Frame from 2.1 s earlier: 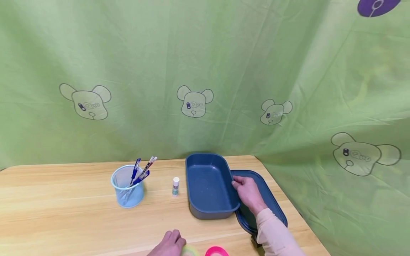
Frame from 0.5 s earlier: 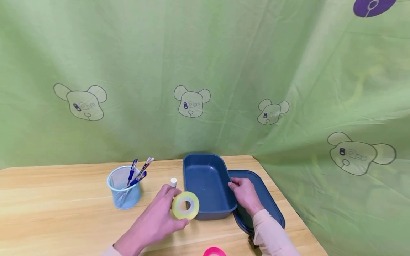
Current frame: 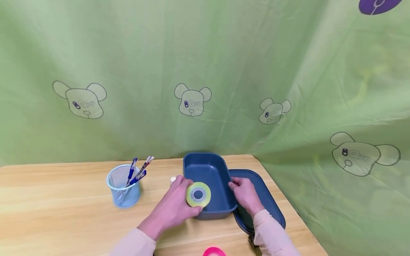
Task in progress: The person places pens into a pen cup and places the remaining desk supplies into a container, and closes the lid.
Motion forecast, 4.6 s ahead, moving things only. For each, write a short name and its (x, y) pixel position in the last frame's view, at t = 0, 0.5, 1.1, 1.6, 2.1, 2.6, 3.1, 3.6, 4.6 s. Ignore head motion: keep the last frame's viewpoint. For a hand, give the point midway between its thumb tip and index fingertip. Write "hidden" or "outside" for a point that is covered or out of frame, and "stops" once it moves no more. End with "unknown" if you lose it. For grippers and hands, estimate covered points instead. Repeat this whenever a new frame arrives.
yellow-green tape roll: (199, 195) (210, 191) (217, 196) (219, 200) stops
left hand: (207, 194) (218, 190) (224, 195) (226, 200) (227, 196) (228, 186) (229, 200) (225, 238) (226, 252)

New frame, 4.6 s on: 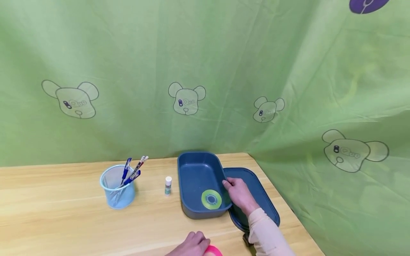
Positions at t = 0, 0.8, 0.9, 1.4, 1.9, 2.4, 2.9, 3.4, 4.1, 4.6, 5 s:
pink tape roll: (212, 252) (213, 251) (213, 251) (213, 251) (208, 248) (203, 244) (196, 205) (199, 185) (201, 177) (202, 180) (200, 183)

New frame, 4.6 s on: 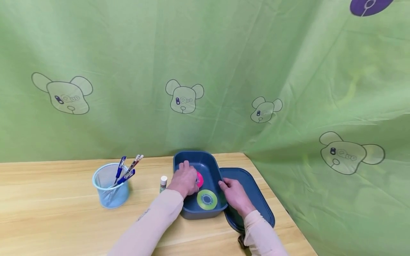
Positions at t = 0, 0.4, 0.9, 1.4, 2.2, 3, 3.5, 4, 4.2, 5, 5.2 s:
left hand: (204, 180) (205, 180) (209, 172) (209, 161) (181, 166) (173, 178) (174, 185) (177, 187) (177, 188) (178, 184) (177, 181)

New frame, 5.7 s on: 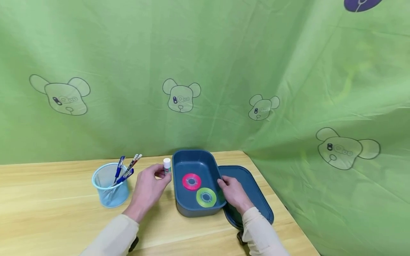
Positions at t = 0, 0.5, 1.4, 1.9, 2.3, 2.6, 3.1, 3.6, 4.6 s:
glue stick: (167, 170) (184, 173) (191, 187) (194, 194) (190, 193) stops
left hand: (181, 172) (196, 173) (203, 188) (203, 187) (201, 182) (197, 179) (187, 174) (186, 180) (187, 183)
right hand: (227, 180) (227, 180) (227, 178) (227, 179) (227, 179) (226, 179) (232, 174) (265, 180) (274, 193)

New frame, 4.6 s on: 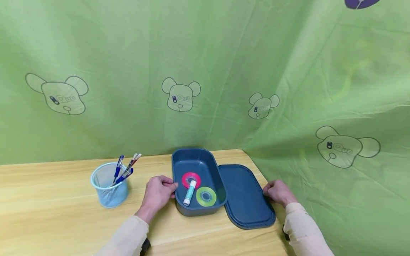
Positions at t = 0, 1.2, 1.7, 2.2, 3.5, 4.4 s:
dark blue container lid: (246, 196) (255, 180) (245, 169) (222, 168) (200, 167) (209, 162)
left hand: (187, 183) (187, 183) (187, 182) (190, 169) (184, 168) (187, 160)
right hand: (274, 192) (285, 181) (275, 171) (254, 166) (234, 164) (240, 151)

